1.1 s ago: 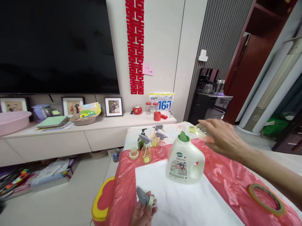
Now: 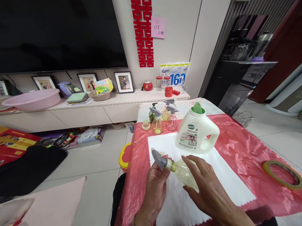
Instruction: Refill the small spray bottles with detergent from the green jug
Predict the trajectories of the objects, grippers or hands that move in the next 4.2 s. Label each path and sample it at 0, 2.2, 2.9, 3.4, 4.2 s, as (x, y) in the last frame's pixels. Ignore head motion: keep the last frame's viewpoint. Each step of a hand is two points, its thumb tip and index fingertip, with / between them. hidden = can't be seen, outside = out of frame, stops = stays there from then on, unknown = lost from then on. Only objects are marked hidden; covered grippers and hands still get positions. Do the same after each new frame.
clear yellow spray bottle body: (186, 175) (189, 182) (185, 176) (187, 179) (180, 181)
grey and pale green trigger spray head: (161, 161) (158, 154) (157, 156) (158, 158) (154, 156)
left hand: (169, 167)/(166, 158) (164, 162)/(164, 153) (163, 165)/(162, 158) (163, 166)/(162, 158) (162, 164)/(160, 156)

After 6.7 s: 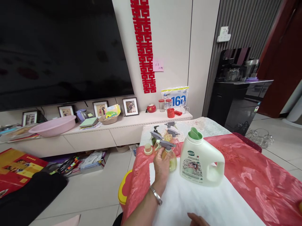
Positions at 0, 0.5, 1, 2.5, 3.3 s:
left hand: (172, 151)/(169, 147) (172, 153)/(167, 147) (153, 209)/(154, 214) (161, 211)/outside (162, 216)/outside

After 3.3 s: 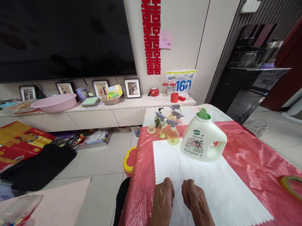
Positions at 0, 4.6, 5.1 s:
grey and pale green trigger spray head: (171, 124) (149, 155) (152, 147)
left hand: (167, 178)/(170, 200) (159, 151)/(156, 151) (157, 142)/(156, 144)

